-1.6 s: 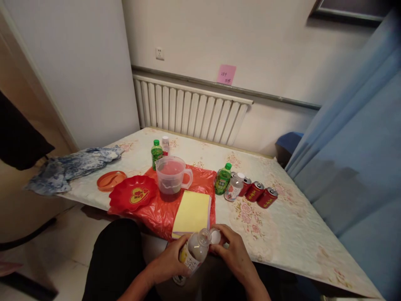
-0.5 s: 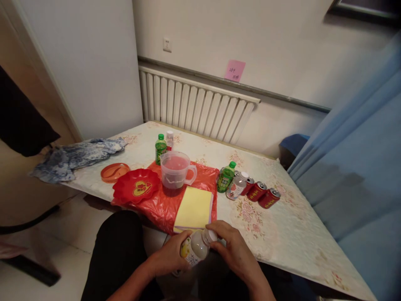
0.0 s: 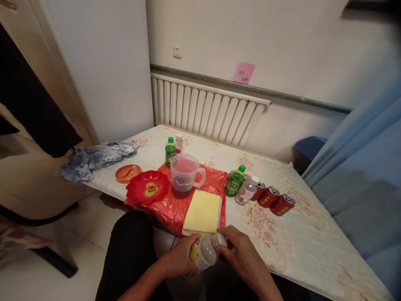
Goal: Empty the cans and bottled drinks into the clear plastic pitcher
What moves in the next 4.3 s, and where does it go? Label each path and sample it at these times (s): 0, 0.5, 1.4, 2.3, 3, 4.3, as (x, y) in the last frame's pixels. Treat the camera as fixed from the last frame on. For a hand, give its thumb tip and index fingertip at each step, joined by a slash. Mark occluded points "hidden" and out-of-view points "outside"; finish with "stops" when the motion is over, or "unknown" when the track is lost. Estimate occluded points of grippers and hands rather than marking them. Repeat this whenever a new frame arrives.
white bottle cap: (221, 240) (220, 233) (218, 231) stops
right hand: (220, 246)/(214, 236) (220, 243)/(216, 219) (217, 240)/(215, 221) (216, 238)/(218, 219) stops

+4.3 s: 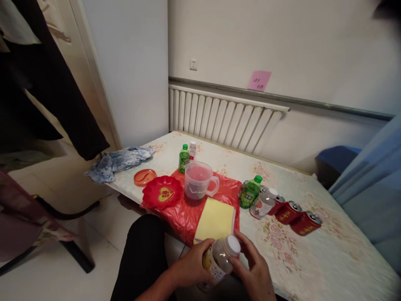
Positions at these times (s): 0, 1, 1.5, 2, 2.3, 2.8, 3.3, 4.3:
clear bottle with yellow and white label: (217, 260) (219, 260) (222, 262) (235, 254) (252, 247) (289, 224) (288, 209) (274, 207)
white bottle cap: (233, 244) (235, 246) (238, 249) (247, 245) (261, 240) (301, 218) (296, 203) (291, 203)
left hand: (217, 287)/(221, 249) (216, 287)/(222, 250) (218, 287)/(224, 250) (229, 280)/(237, 242) (233, 262)/(234, 231) (225, 251)/(224, 237) (220, 248)/(218, 235) (178, 211)/(178, 207)
right hand: (232, 256)/(234, 233) (231, 258)/(231, 236) (231, 257)/(231, 240) (241, 254)/(239, 239) (258, 247)/(256, 234) (295, 219)/(297, 213) (293, 206)/(293, 200) (290, 215)/(296, 211)

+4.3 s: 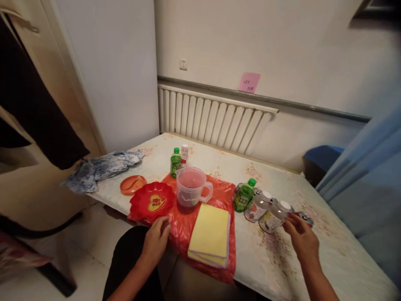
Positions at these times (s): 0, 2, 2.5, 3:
red scalloped dish: (152, 202) (154, 202) (152, 200) (165, 196)
clear plastic pitcher: (190, 187) hidden (206, 174) (224, 196)
left hand: (170, 223)/(170, 218) (135, 210)/(139, 210) (139, 206)/(131, 201) (169, 212)/(172, 211)

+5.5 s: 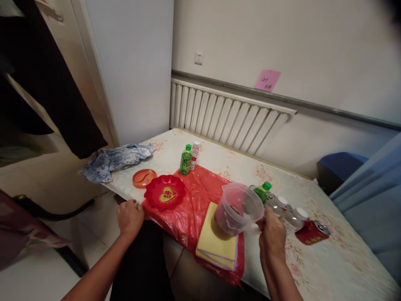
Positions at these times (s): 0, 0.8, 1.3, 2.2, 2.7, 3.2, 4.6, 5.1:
red scalloped dish: (165, 193) (165, 193) (164, 194) (189, 191) (195, 197) stops
left hand: (141, 203)/(139, 202) (200, 209)/(197, 198) (187, 207)/(189, 202) (190, 208)/(191, 211) (194, 215)/(199, 211) (151, 199)/(144, 199) (165, 203)/(162, 194) (164, 206)/(158, 196)
right hand: (266, 208)/(264, 221) (263, 208)/(258, 223) (262, 209)/(258, 224) (261, 208)/(257, 224) (262, 208)/(257, 225) stops

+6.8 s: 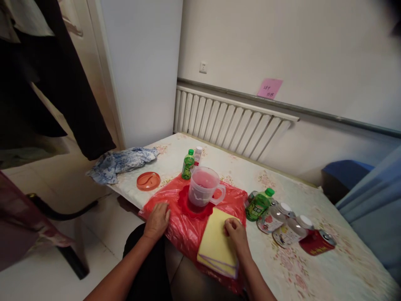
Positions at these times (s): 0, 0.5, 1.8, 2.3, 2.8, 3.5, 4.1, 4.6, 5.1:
red scalloped dish: (194, 205) (194, 205) (194, 204) (193, 202) (176, 186) (185, 192) (198, 200) stops
clear plastic pitcher: (203, 188) (203, 188) (203, 188) (204, 184) (227, 181) (247, 208) (269, 224) (268, 228) (275, 232)
left hand: (168, 210)/(171, 207) (181, 204)/(181, 206) (189, 207)/(187, 208) (186, 204)/(184, 205) (170, 194)/(169, 195) (177, 199)/(175, 200) (177, 202)/(175, 204) unknown
right hand: (226, 220)/(225, 226) (219, 233)/(217, 237) (230, 187)/(226, 190) (222, 178)/(222, 189) (252, 178)/(253, 190) (278, 210)/(282, 227) (303, 235)/(306, 245) (304, 241)/(302, 243) (316, 246)/(317, 261)

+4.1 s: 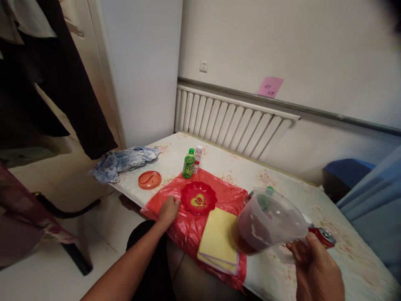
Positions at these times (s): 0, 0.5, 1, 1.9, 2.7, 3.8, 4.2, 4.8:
clear plastic pitcher: (268, 222) (267, 226) (275, 230) (306, 257) (296, 252) (217, 181) (204, 182) (204, 183)
right hand: (302, 233)/(304, 242) (302, 238)/(300, 241) (314, 243)/(315, 258) (366, 283)/outside (345, 271)/(337, 281) (239, 180)/(239, 191) (221, 179)/(220, 190) (229, 191)/(226, 193)

